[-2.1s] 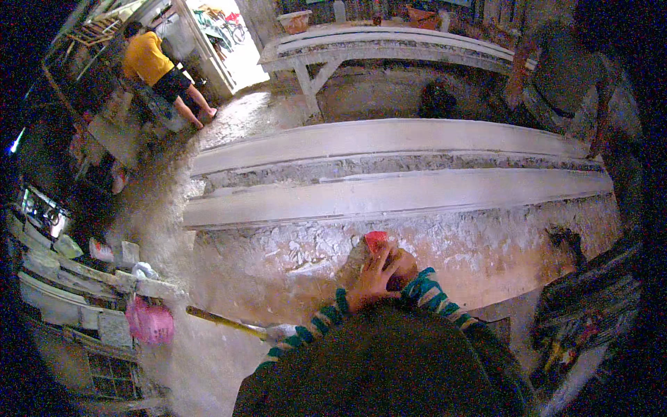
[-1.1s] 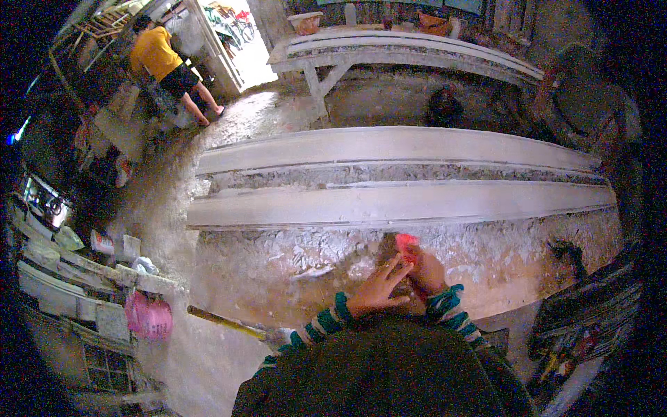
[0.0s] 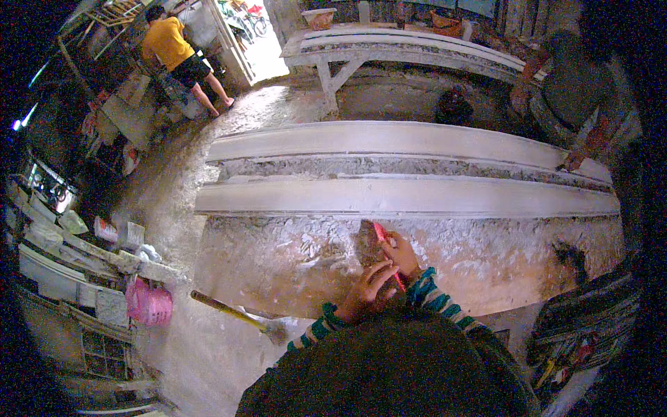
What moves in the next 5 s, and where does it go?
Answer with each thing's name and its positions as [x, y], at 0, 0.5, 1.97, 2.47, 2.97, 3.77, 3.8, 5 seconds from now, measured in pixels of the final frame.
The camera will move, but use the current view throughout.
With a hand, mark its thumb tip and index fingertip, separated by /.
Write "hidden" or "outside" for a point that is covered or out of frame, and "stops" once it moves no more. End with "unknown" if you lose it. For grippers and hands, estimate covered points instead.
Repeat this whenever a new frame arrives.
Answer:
red plastic scraper brush: [384, 239] [385, 258] [412, 239] [404, 250] [401, 241] [406, 230] [392, 234] [377, 238]
left hand: [395, 291]/[396, 267] [395, 312]/[400, 287] [394, 320]/[398, 297] [392, 317]/[394, 296] [416, 306]/[413, 276] [413, 303]/[417, 285] [412, 303]/[415, 286] [387, 305]/[382, 287]
right hand: [373, 247]/[375, 236] [379, 271]/[383, 250] [404, 242]/[414, 233] [394, 255]/[400, 243] [395, 252]/[404, 237] [397, 240]/[409, 232] [391, 242]/[403, 233] [374, 258]/[386, 235]

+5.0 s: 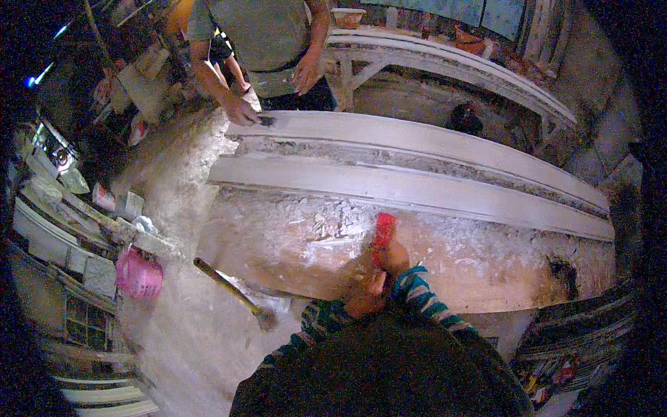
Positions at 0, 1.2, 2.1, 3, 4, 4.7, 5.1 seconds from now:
red plastic scraper brush: [385, 228] [382, 257] [379, 255] [379, 257] [379, 241] [384, 237] [409, 230]
left hand: [388, 294]/[386, 276] [390, 308]/[387, 305] [384, 305]/[380, 301] [390, 306]/[381, 295] [389, 302]/[380, 287] [395, 300]/[385, 287] [399, 290]/[396, 282]
right hand: [380, 247]/[394, 227] [372, 277]/[391, 246] [370, 270]/[377, 248] [366, 261]/[372, 247] [368, 257]/[374, 239] [374, 256]/[380, 234] [398, 242]/[404, 236]

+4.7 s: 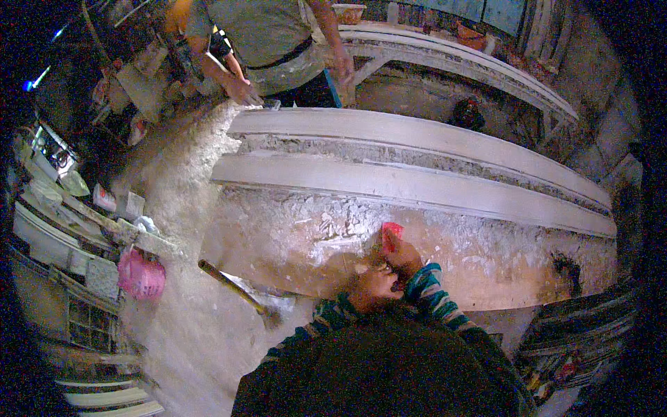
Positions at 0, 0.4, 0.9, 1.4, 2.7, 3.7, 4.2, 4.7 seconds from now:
red plastic scraper brush: [391, 236] [416, 228] [369, 222] [440, 247] [436, 256] [400, 274] [384, 306] [385, 300]
left hand: [403, 299]/[393, 286] [407, 288]/[403, 280] [365, 291]/[362, 287] [415, 312]/[422, 301] [423, 305]/[425, 297] [394, 329]/[402, 322] [374, 355]/[387, 333] [378, 345]/[383, 303]
right hand: [381, 255]/[387, 233] [405, 240]/[411, 234] [357, 246]/[361, 229] [427, 267]/[432, 263] [429, 264]/[417, 270] [393, 293]/[406, 272] [373, 327]/[385, 310] [374, 322]/[386, 312]

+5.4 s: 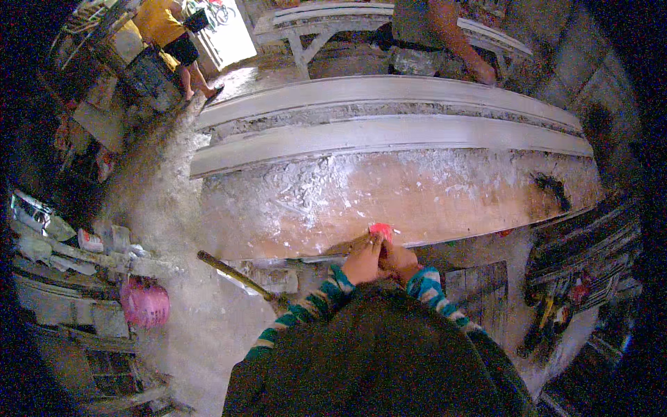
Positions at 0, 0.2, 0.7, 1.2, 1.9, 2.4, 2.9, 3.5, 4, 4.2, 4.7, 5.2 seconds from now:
red plastic scraper brush: [381, 234] [386, 244] [406, 247] [380, 234] [373, 233] [375, 240] [371, 233] [371, 225] [372, 231] [361, 216] [359, 215] [359, 224]
left hand: [394, 275]/[377, 237] [396, 279]/[382, 242] [418, 285]/[406, 244] [398, 268]/[378, 236] [386, 265]/[367, 231] [386, 268]/[371, 238] [386, 259]/[368, 230] [381, 252]/[367, 227] [382, 255]/[366, 227] [373, 244]/[356, 220] [367, 243]/[353, 220] [366, 250]/[352, 227]
right hand: [379, 260]/[384, 245] [381, 263]/[387, 251] [400, 269]/[406, 253] [380, 257]/[381, 244] [373, 254]/[373, 235] [375, 257]/[375, 243] [370, 251]/[372, 238] [368, 245]/[369, 227] [370, 248]/[370, 232] [360, 238]/[357, 222] [357, 236]/[358, 212] [358, 239]/[356, 218]

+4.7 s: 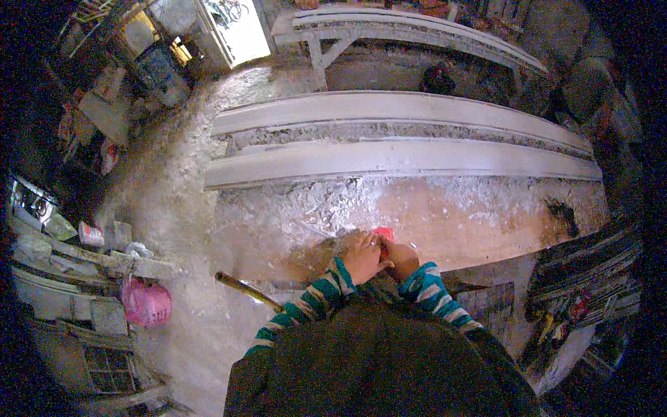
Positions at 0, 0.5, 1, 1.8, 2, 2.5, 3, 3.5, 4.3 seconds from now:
red plastic scraper brush: [384, 239] [383, 248] [386, 244] [385, 236] [387, 244] [387, 245] [383, 240] [380, 221] [387, 225]
left hand: [392, 269]/[377, 244] [390, 275]/[375, 250] [392, 274]/[378, 249] [387, 262]/[380, 238] [389, 270]/[377, 247] [389, 272]/[381, 247] [388, 265]/[376, 241] [387, 245]/[373, 222] [395, 249]/[382, 234]
right hand: [380, 260]/[382, 235] [381, 263]/[380, 241] [383, 264]/[385, 241] [379, 257]/[383, 233] [381, 260]/[386, 239] [385, 262]/[387, 241] [381, 258]/[383, 235] [378, 241]/[379, 218] [388, 243]/[384, 225]

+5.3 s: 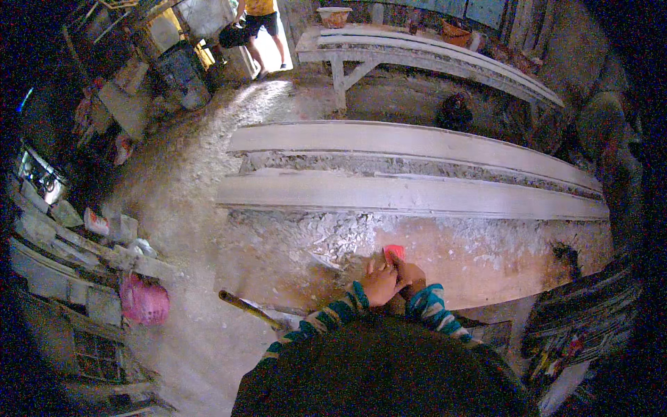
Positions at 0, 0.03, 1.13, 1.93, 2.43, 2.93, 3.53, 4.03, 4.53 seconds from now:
red plastic scraper brush: [393, 255] [393, 251] [416, 230] [434, 240] [364, 235] [407, 258] [349, 253] [380, 252] [465, 267]
left hand: [402, 273]/[392, 257] [403, 270]/[392, 256] [399, 290]/[393, 268] [389, 316]/[394, 291] [359, 299]/[357, 298] [372, 320]/[379, 304] [356, 308]/[354, 285] [372, 318]/[360, 299] [382, 332]/[361, 314]
right hand: [386, 274]/[389, 242] [386, 275]/[388, 243] [404, 241]/[417, 227] [431, 261]/[447, 241] [354, 254]/[360, 230] [402, 270]/[409, 264] [355, 277]/[363, 263] [372, 263]/[375, 263] [463, 281]/[472, 278]

